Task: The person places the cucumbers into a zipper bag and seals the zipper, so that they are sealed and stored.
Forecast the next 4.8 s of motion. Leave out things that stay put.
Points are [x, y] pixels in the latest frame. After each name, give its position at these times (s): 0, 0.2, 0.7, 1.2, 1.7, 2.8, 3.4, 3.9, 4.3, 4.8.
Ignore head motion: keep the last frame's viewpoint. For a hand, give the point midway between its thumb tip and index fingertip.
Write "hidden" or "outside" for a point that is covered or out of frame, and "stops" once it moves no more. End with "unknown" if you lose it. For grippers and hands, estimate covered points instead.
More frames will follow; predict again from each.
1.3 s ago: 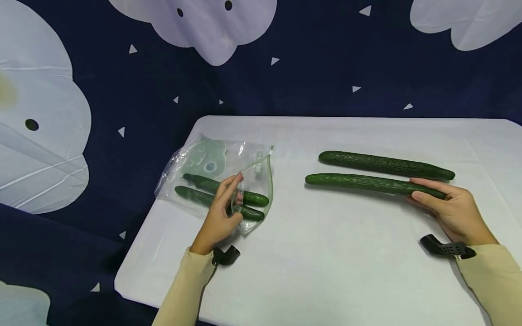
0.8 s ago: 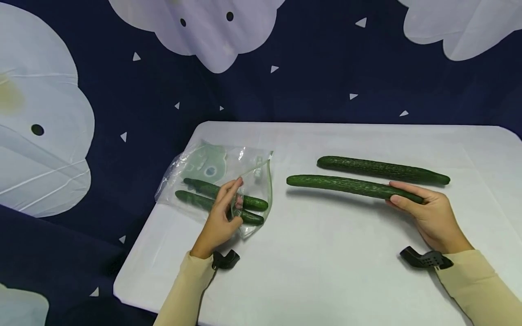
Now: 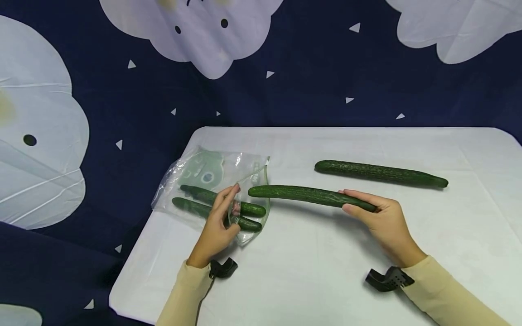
slender green cucumber: [313, 195] [303, 192] [284, 193] [264, 189] [254, 187] [243, 185] [235, 186] [229, 184] [224, 187] [221, 187]
right hand: [346, 199] [332, 197] [307, 196] [288, 193] [277, 191] [254, 195] [248, 193] [246, 186] [243, 190] [244, 193]

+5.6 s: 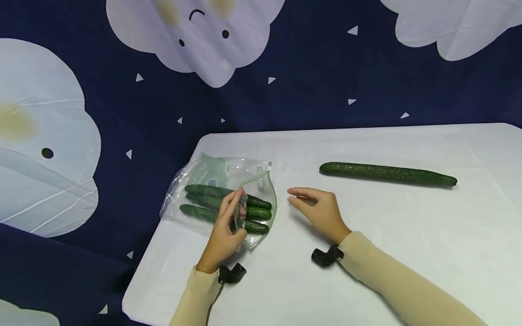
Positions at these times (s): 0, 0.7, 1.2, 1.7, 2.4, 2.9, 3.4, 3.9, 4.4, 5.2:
thick dark green cucumber: [388, 173] [388, 173] [388, 173] [390, 176] [390, 175] [388, 174] [371, 177] [351, 182] [316, 187] [285, 184]
right hand: [291, 196] [384, 177] [439, 161] [423, 179] [426, 179] [426, 176] [411, 177] [391, 179] [351, 184] [313, 187]

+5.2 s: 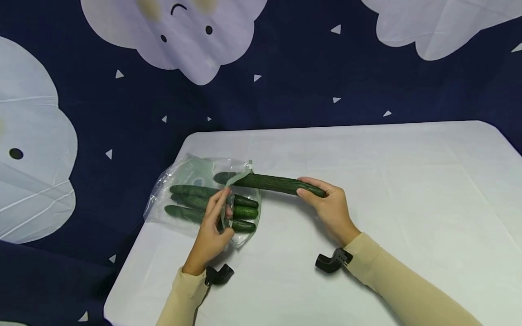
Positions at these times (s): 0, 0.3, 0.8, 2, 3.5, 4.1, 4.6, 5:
thick dark green cucumber: [271, 182] [256, 185] [243, 185] [221, 183] stops
left hand: [229, 209] [228, 209] [228, 209] [229, 208] [235, 209] [240, 223] [248, 236] [266, 241]
right hand: [299, 185] [283, 188] [270, 187] [243, 184] [264, 176] [262, 176] [264, 176] [269, 169]

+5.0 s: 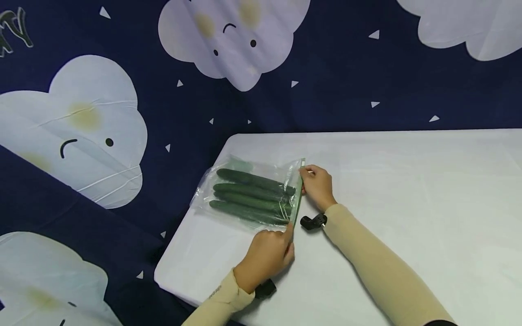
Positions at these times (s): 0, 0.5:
left hand: [292, 235] [295, 158]

